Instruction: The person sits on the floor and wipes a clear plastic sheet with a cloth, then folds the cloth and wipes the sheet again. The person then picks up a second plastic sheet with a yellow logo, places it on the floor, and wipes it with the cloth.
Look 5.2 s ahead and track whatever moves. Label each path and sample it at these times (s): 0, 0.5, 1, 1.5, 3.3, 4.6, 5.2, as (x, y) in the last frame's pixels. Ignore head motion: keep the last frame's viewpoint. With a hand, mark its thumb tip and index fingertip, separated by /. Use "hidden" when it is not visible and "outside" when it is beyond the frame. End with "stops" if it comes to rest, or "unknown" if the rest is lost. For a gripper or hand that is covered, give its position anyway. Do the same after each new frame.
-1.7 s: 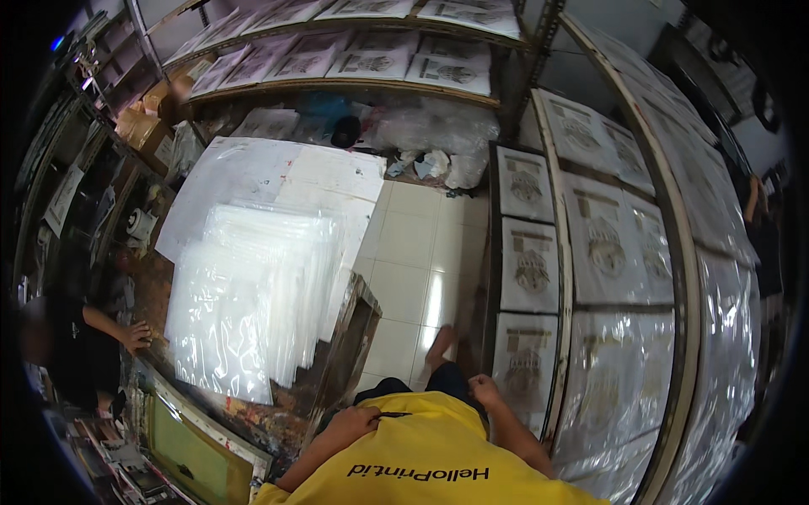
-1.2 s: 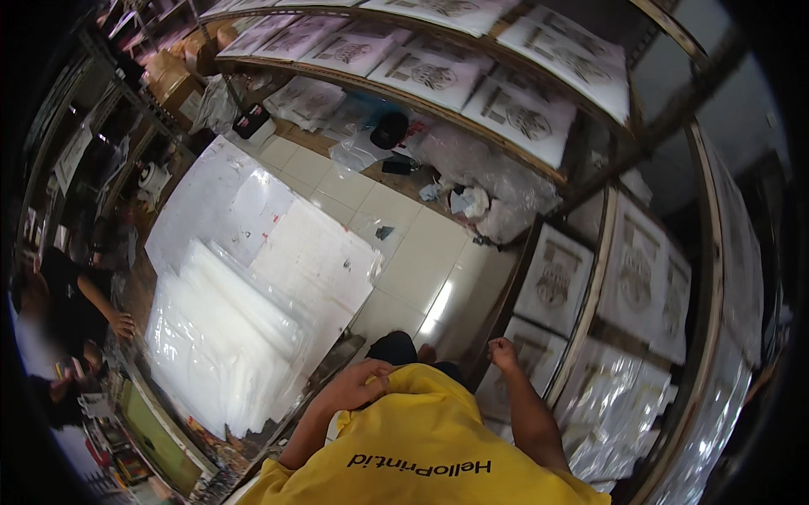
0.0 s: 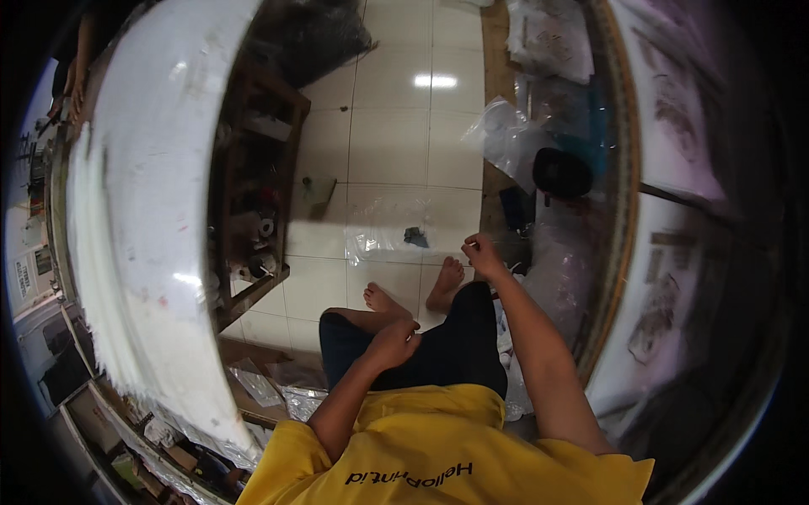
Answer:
left hand: (419, 336)/(418, 329) (417, 282)/(419, 273) (434, 277)/(434, 262) (434, 275)/(434, 261) (434, 276)/(434, 263) (435, 276)/(426, 256) unknown
right hand: (461, 247)/(465, 243) (438, 236)/(431, 224) (424, 243)/(414, 237) (430, 220)/(429, 221) (428, 255)/(424, 250) (425, 245)/(421, 239) (422, 242)/(420, 239)

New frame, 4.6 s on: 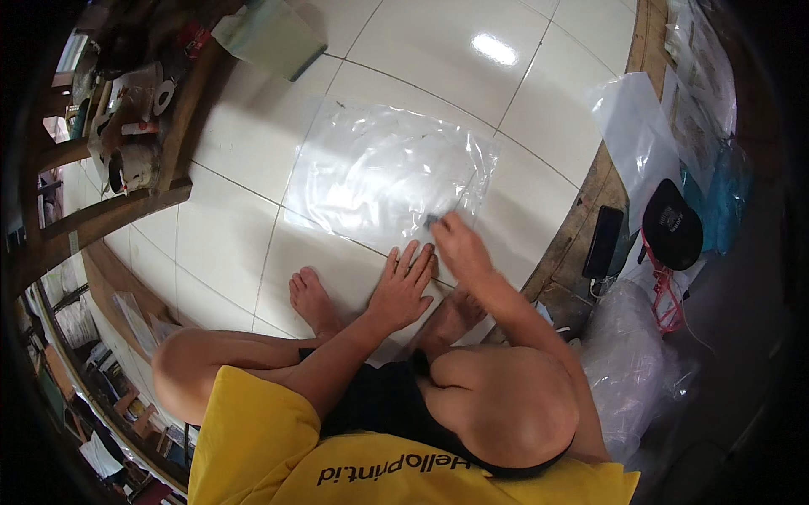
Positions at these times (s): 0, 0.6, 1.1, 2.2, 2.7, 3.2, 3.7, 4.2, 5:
small stained blue-grey rag: (432, 222) (430, 218) (426, 206) (448, 207) (427, 194) (425, 183) (418, 180) (410, 180) (429, 105)
right hand: (438, 237)/(435, 224) (436, 230)/(433, 223) (430, 222)/(426, 212) (457, 215)/(454, 206) (436, 208)/(433, 201) (432, 190)/(432, 181) (426, 193)/(424, 185) (422, 181)/(422, 178) (436, 113)/(436, 109)

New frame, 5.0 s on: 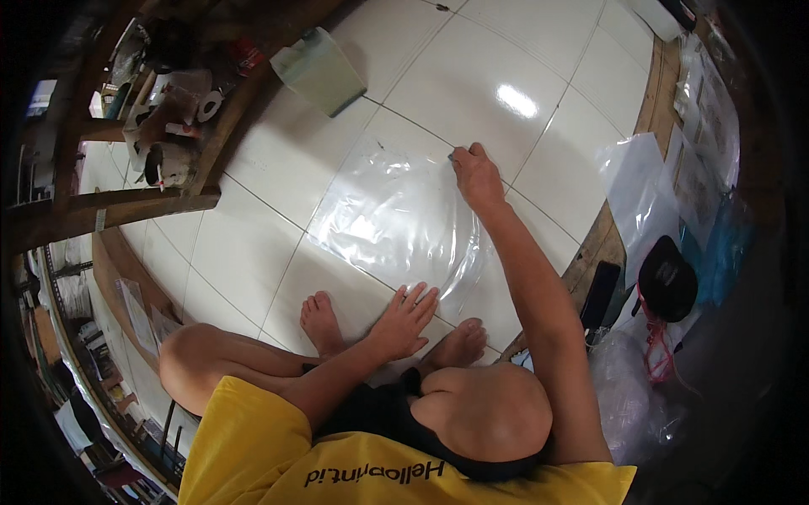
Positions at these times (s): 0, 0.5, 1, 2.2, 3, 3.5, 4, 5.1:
small stained blue-grey rag: (453, 157) (449, 153) (439, 151) (424, 165) (408, 173) (413, 164) (405, 142) (399, 130)
left hand: (426, 340)/(434, 302) (425, 341)/(434, 302) (425, 344)/(433, 302) (422, 323)/(424, 285) unknown
right hand: (458, 165)/(458, 161) (455, 162)/(455, 159) (441, 159)/(441, 156) (423, 174)/(423, 168) (403, 184)/(401, 178) (406, 170)/(408, 169) (398, 146)/(402, 146) (392, 134)/(394, 133)

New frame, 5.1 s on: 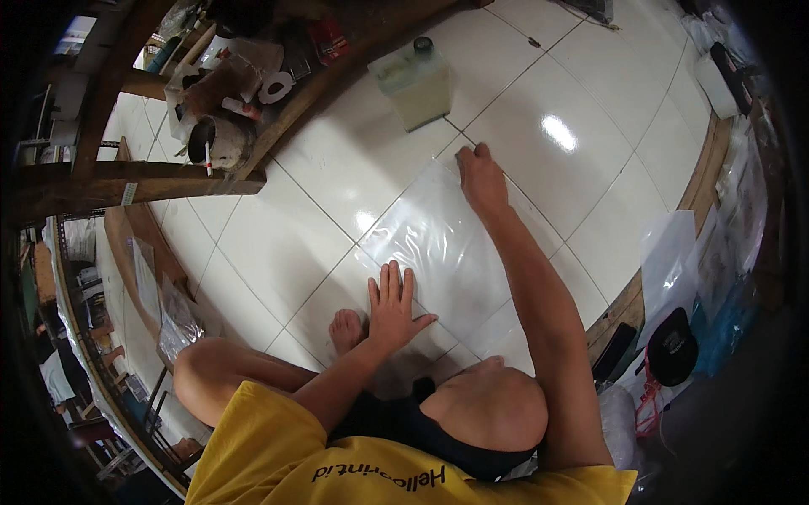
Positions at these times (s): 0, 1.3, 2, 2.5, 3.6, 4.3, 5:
small stained blue-grey rag: (460, 154) (514, 218) (506, 250) (535, 251) (571, 401) stops
clear plastic sheet: (450, 254) (441, 263) (451, 288) stops
right hand: (463, 164)/(464, 162) (529, 217)/(524, 214) (527, 255)/(515, 252) (557, 282)/(551, 273) (585, 385)/(588, 382) (612, 312)/(576, 299) (620, 315)/(585, 281)

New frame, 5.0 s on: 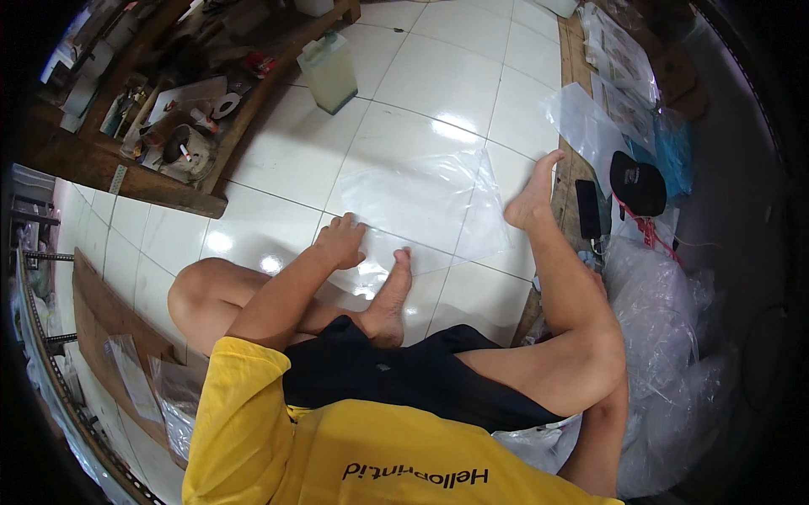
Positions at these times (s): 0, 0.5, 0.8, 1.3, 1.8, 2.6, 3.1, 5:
light blue cloth piece: hidden hidden (605, 269) (499, 243) (425, 241) (432, 227) (447, 222) (474, 239)
left hand: (358, 257)/(357, 229) (405, 257)/(399, 238) (462, 264)/(463, 248) (529, 259)/(528, 253) (413, 239)/(429, 228) (427, 235)/(442, 229) (433, 237)/(449, 226) (436, 252)/(443, 247)
right hand: (560, 154)/(522, 164) (569, 146)/(523, 153) (568, 166)/(548, 177) (549, 251)/(539, 243) (505, 251)/(492, 251) (445, 283)/(447, 277) (445, 269)/(446, 265) (473, 263)/(479, 254)

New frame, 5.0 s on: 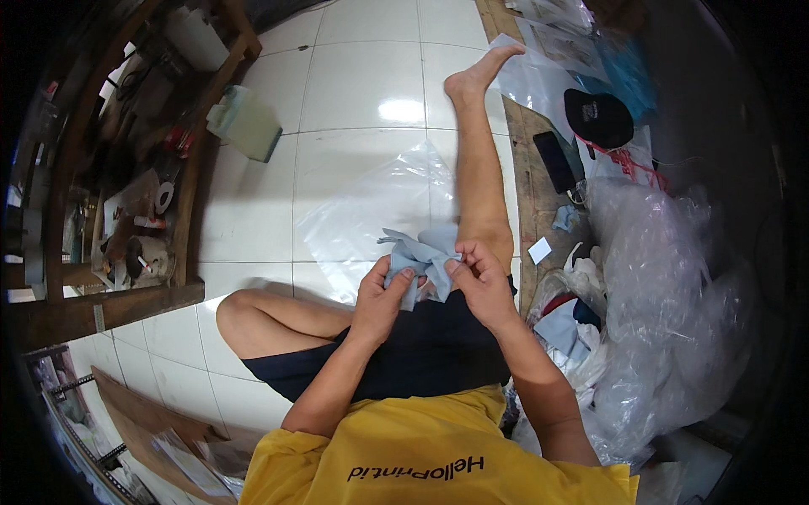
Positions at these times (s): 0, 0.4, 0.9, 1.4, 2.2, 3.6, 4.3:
light blue cloth piece: (436, 252) (505, 237) (624, 273) (555, 259) (406, 258) (418, 192) (388, 228)
light blue cloth scrap: (404, 259) (429, 245) (568, 254) (560, 255) (548, 256) stops
translucent solvent jug with dark cap: (245, 124) (245, 124) (245, 124) (245, 124) (245, 124) (313, 231) (297, 233)
left hand: (408, 269)/(413, 259) (425, 242)/(429, 241) (566, 259)/(564, 254) (520, 248)/(519, 227) (389, 272)/(405, 253) (329, 249)/(309, 196) (335, 244)/(333, 190)
right hand: (449, 265)/(452, 253) (539, 242)/(533, 230) (655, 277)/(654, 254) (571, 253)/(573, 232) (409, 268)/(401, 241) (416, 199)/(415, 184) (390, 214)/(384, 204)

